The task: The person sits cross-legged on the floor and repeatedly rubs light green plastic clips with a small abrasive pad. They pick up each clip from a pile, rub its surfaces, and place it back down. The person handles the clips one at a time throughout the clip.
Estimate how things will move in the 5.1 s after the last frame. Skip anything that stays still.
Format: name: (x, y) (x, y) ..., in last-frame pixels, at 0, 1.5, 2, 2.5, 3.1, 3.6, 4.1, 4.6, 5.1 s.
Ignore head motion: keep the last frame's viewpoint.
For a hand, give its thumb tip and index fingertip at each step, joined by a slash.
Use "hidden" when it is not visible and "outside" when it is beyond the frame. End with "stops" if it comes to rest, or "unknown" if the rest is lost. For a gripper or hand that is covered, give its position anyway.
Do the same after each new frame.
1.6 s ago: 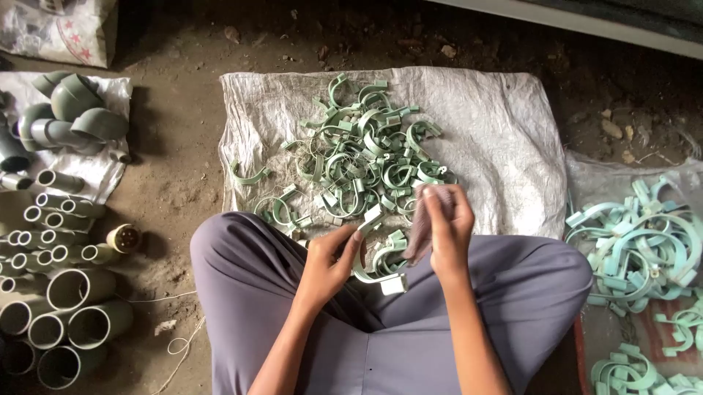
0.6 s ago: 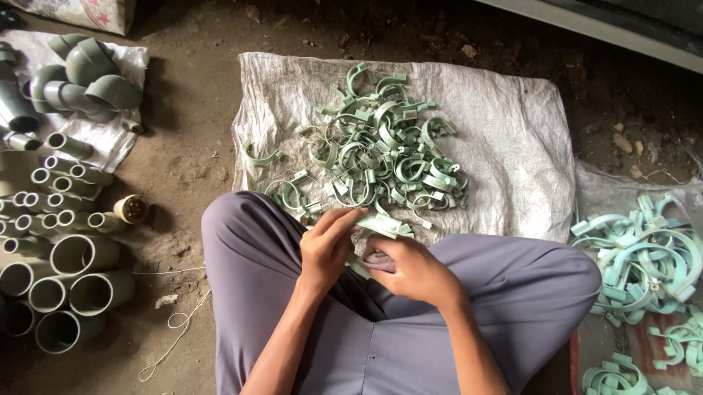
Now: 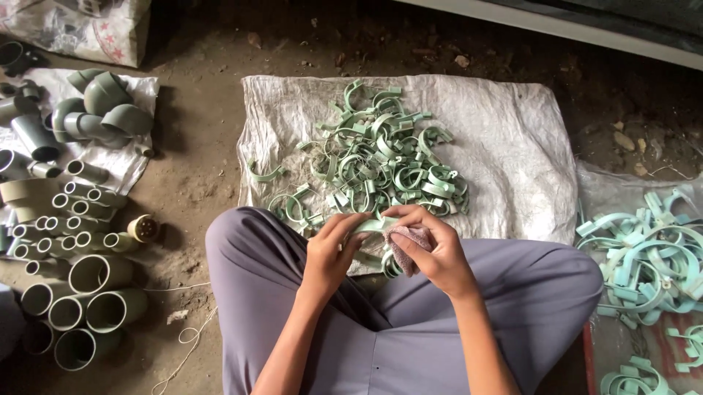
pinkish-grey abrasive pad: (408, 244) (431, 238) outside (563, 389) (381, 243) (399, 192) (400, 118) (383, 122) (431, 70)
light green plastic clip: (376, 226) (394, 207) outside hidden hidden hidden hidden hidden hidden
light green plastic clip: hidden hidden hidden hidden hidden hidden (377, 135) (375, 133) (408, 85)
left hand: (367, 233)/(368, 214) (372, 229)/(378, 214) (359, 228)/(370, 211) (377, 233)/(381, 213) (383, 251)/(387, 232) (378, 221)/(387, 207) (358, 209)/(366, 193) (363, 211)/(372, 195) (374, 224)/(385, 212)
right hand: (395, 235)/(394, 231) (423, 214)/(429, 195) outside (609, 388)/(605, 384) (383, 234)/(376, 224) (390, 167)/(386, 198) (390, 137)/(379, 117) (393, 134)/(386, 127) (439, 86)/(445, 84)

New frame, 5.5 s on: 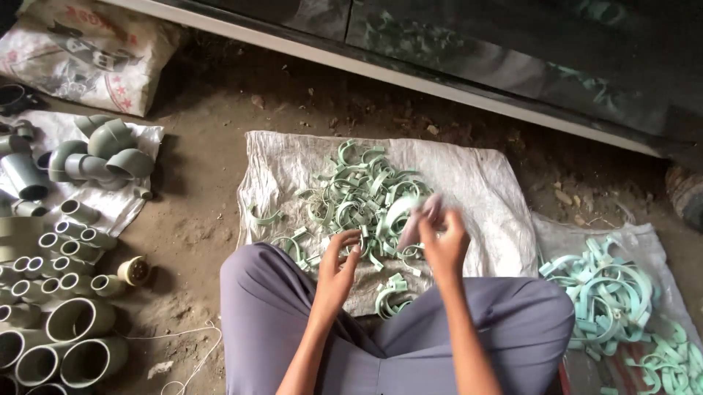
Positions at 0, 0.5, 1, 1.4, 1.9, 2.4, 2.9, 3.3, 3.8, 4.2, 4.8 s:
pinkish-grey abrasive pad: (422, 218) (394, 249) (444, 242) (419, 250) (438, 252) (395, 260) (417, 254) (433, 253) (435, 250) (444, 251) (446, 246)
light green plastic clip: (400, 210) (381, 252) (389, 239) (396, 258) (383, 248) (380, 251) (379, 252) (382, 253) stops
left hand: (360, 247)/(361, 228) (380, 260)/(380, 244) (369, 250)/(373, 241) (395, 263)/(394, 254) (387, 255)/(385, 244) (380, 262)/(376, 244) (379, 261)/(377, 245) (382, 263)/(381, 248) (384, 265)/(382, 251) (383, 265)/(381, 252) (388, 265)/(388, 253)
right hand: (418, 215)/(428, 224) (395, 258)/(399, 257) (452, 237)/(440, 228) (422, 244)/(418, 238) (439, 249)/(437, 233) (398, 263)/(394, 251) (417, 253)/(412, 246) (428, 255)/(424, 254) (431, 245)/(426, 249) (447, 249)/(441, 255) (446, 242)/(441, 247)

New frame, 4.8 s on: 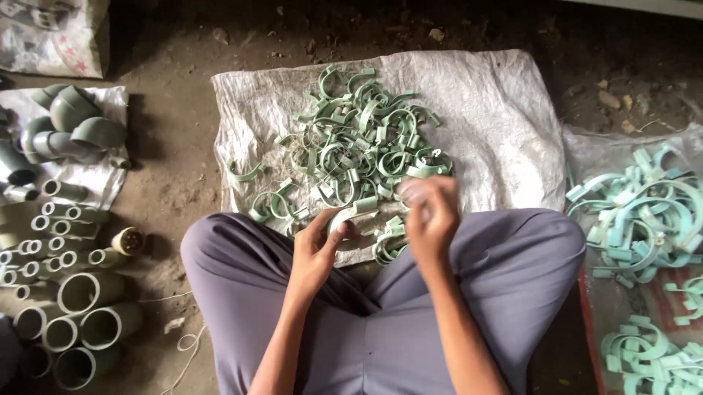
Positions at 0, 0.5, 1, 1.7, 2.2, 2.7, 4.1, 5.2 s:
pinkish-grey abrasive pad: (418, 194) (373, 213) (378, 211) (359, 222) (346, 222) (363, 221) (398, 218) (341, 231)
light green plastic clip: (347, 214) (341, 215) (334, 204) (335, 213) (339, 217) (336, 213) (361, 216) (330, 225)
left hand: (349, 224)/(352, 208) (348, 222)/(352, 210) (331, 214)/(333, 200) (338, 222)/(336, 204) (346, 226)/(343, 207) (342, 224)/(337, 203) (351, 233)/(350, 213) (335, 227)/(336, 215)
right hand: (418, 189)/(411, 197) (372, 206)/(366, 220) (378, 209)/(365, 216) (371, 223)/(353, 208) (369, 217)/(338, 216) (385, 223)/(355, 215) (398, 201)/(390, 197) (367, 233)/(329, 222)

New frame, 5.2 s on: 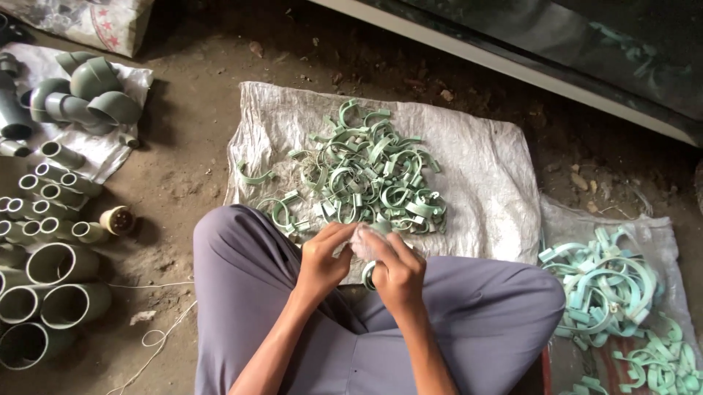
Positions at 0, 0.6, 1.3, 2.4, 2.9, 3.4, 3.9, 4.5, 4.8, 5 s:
pinkish-grey abrasive pad: (366, 242) (418, 234) (419, 241) (399, 237) (404, 237) (403, 231) (395, 244) (381, 248) (393, 239) (386, 243)
light green plastic clip: (354, 236) (376, 224) (385, 232) (370, 234) (376, 239) (381, 236) (373, 215) (355, 211) (368, 223) (371, 227)
left hand: (356, 239)/(362, 227) (362, 233)/(360, 223) (371, 247)/(368, 227) (372, 249)/(369, 231) (373, 250)/(373, 232) (373, 247)/(372, 233) (355, 226)/(352, 214) (352, 226)/(348, 211) (365, 238)/(361, 220) (372, 243)/(368, 224)
right hand: (387, 249)/(358, 231) (415, 227)/(411, 213) (412, 232)/(409, 217) (405, 239)/(387, 233) (410, 238)/(395, 233) (402, 231)/(392, 221) (387, 236)/(390, 226) (384, 250)/(370, 232) (387, 234)/(387, 227) (395, 236)/(382, 229)

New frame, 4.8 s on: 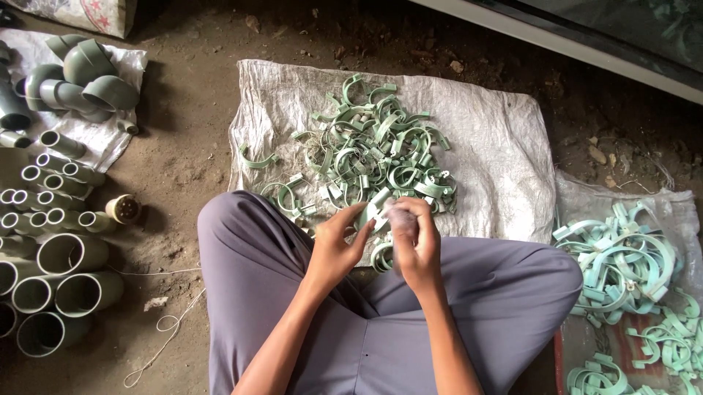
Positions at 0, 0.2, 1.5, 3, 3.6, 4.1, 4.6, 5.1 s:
pinkish-grey abrasive pad: (402, 223) (395, 227) (406, 220) (410, 220) (438, 224) (403, 223) (393, 215) (390, 230)
light green plastic clip: (376, 206) (378, 210) (385, 210) (386, 221) (374, 202) (377, 208) (379, 215) (381, 214)
left hand: (373, 222)/(368, 203) (380, 227)/(375, 208) (379, 226)/(376, 206) (364, 224)/(377, 216) (366, 219)/(366, 198) (374, 223)/(370, 199) (375, 226)/(375, 207) (374, 224)/(375, 202)
right hand: (396, 217)/(395, 211) (404, 219)/(391, 212) (409, 221)/(392, 215) (419, 226)/(403, 215) (439, 210)/(433, 202) (396, 214)/(405, 205) (387, 213)/(392, 217) (382, 216)/(383, 219)

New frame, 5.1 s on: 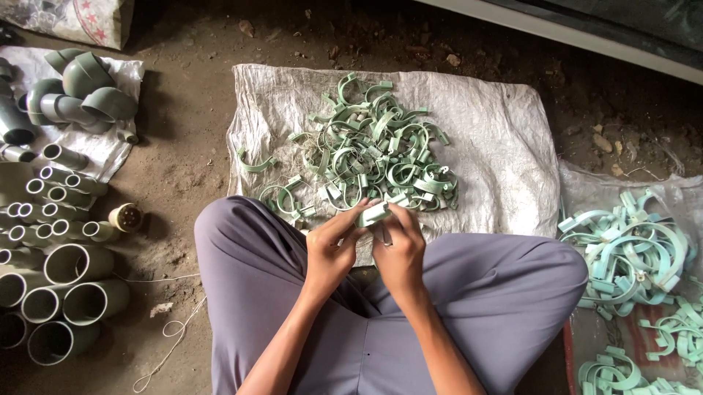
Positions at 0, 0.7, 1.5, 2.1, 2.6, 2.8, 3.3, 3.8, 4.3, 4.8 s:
pinkish-grey abrasive pad: (384, 229) (391, 262) (466, 222) (435, 221) (430, 222) (433, 224) (388, 225) (391, 229) (385, 223) (390, 223)
light green plastic clip: (373, 214) (388, 212) (376, 215) (391, 221) (401, 229) (389, 220) (369, 226) (365, 216) (366, 220) (362, 204)
left hand: (367, 224)/(366, 202) (382, 229)/(380, 196) (363, 210)/(358, 191) (376, 213)/(364, 181) (393, 243)/(395, 222) (384, 235)/(382, 218) (379, 231)/(375, 215) (367, 226)/(363, 207) (370, 223)/(371, 209) (351, 216)/(350, 203)
right hand: (375, 216)/(376, 219) (374, 221)/(377, 226) (467, 190)/(466, 189) (429, 206)/(439, 187) (420, 209)/(417, 200) (430, 224)/(439, 207) (394, 218)/(386, 217) (391, 222)/(389, 216) (385, 220)/(375, 207) (397, 222)/(385, 209)

